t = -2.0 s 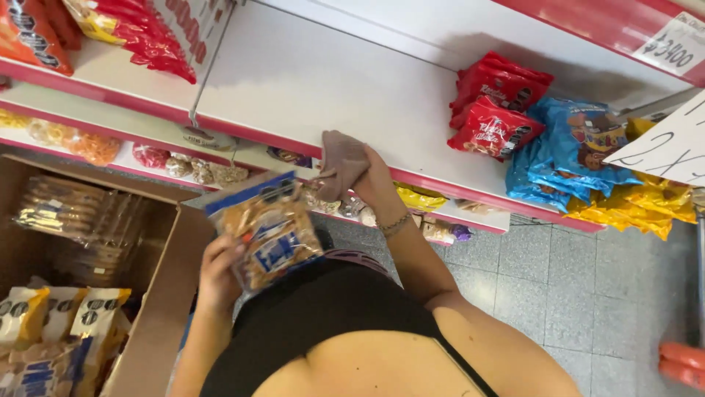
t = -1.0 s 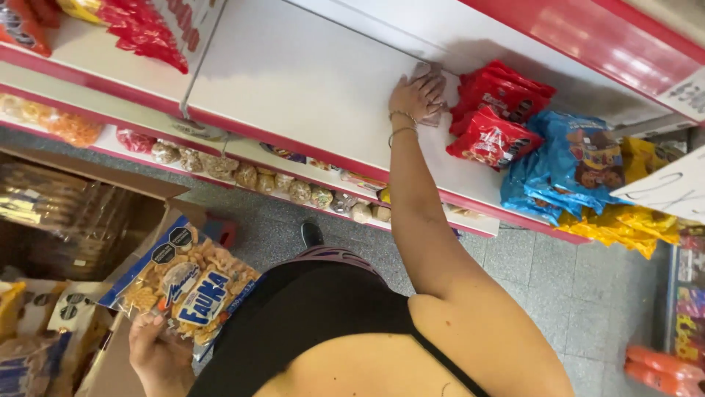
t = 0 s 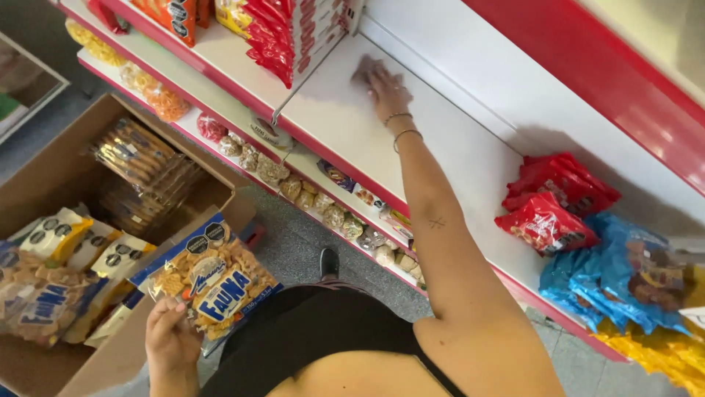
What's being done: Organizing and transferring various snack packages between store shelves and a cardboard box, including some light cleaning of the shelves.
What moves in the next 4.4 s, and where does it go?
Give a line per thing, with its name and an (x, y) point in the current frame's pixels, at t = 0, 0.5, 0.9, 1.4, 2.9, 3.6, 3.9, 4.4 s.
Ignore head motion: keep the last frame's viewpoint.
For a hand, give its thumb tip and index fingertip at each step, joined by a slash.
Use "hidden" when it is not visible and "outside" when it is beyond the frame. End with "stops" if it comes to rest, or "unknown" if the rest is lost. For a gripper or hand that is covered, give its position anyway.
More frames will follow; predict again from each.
gray-brown cleaning cloth: (372, 75) (371, 161) (512, 263) (386, 218) (431, 293) (486, 317) (521, 283) (422, 206)
blue and clear Fauna cookie bag: (209, 281) (219, 260) (255, 241) (197, 234) hidden hidden hidden (34, 310)
red Recetas de la Abuela cookie bag: (545, 225) (545, 225) (545, 225) (545, 225) (545, 225) (532, 239) (476, 241) (383, 251)
left hand: (184, 305)/(179, 318) (194, 277)/(203, 233) (233, 256)/(250, 217) (162, 254)/(157, 265) (414, 257)/(423, 240) (554, 244)/(550, 238) (496, 229)/(484, 236) (385, 260)/(386, 278)
right hand: (368, 92)/(365, 74) (370, 177)/(360, 152) (503, 282)/(510, 260) (392, 218)/(394, 207) (443, 293)/(448, 279) (499, 324)/(505, 314) (490, 298)/(518, 285) (423, 222)/(420, 198)

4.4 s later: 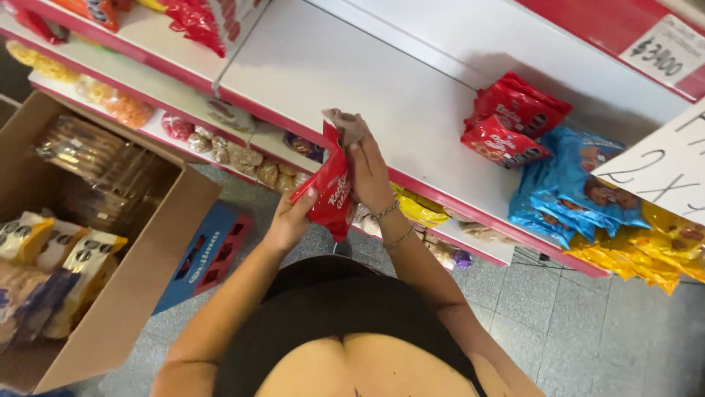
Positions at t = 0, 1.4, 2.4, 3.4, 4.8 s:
gray-brown cleaning cloth: (348, 128) (395, 212) (421, 231) (364, 171) (351, 217)
red Recetas de la Abuela cookie bag: (328, 187) (83, 198) (135, 191) stops
red Recetas de la Abuela cookie bag: (502, 143) (502, 143) (502, 143) (341, 209) (182, 183)
left hand: (319, 186)/(324, 204) (70, 200)/(85, 207) (436, 148)/(446, 132) (356, 191)/(365, 199) (162, 194)/(172, 203)
right hand: (350, 142)/(348, 122) (409, 187)/(403, 190) (428, 235)/(439, 217) (355, 187)/(356, 150) (366, 195)/(357, 193)

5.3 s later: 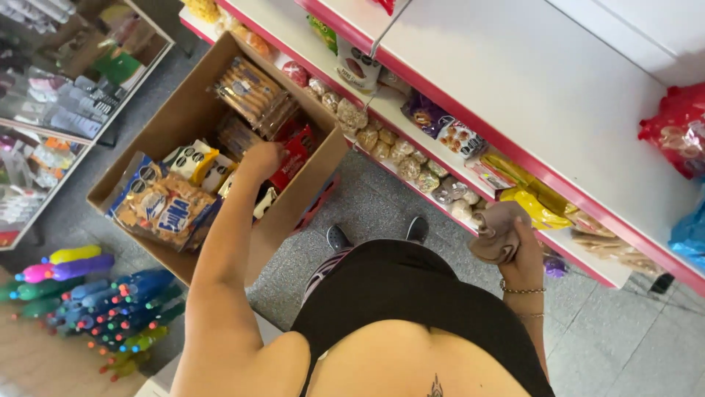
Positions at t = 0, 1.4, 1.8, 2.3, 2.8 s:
gray-brown cleaning cloth: (497, 230) (593, 264) (622, 228) (424, 125) (418, 223)
red Recetas de la Abuela cookie bag: (680, 132) (694, 121) (586, 177) (401, 173) (366, 192)
left hand: (283, 153)/(280, 154) (699, 116)/outside (633, 175)/(615, 187) (403, 174)/(407, 191) (335, 176)/(345, 186)
right hand: (519, 215)/(510, 211) (607, 272)/(601, 248) (593, 242)/(629, 230) (440, 143)/(436, 108) (419, 188)/(415, 191)

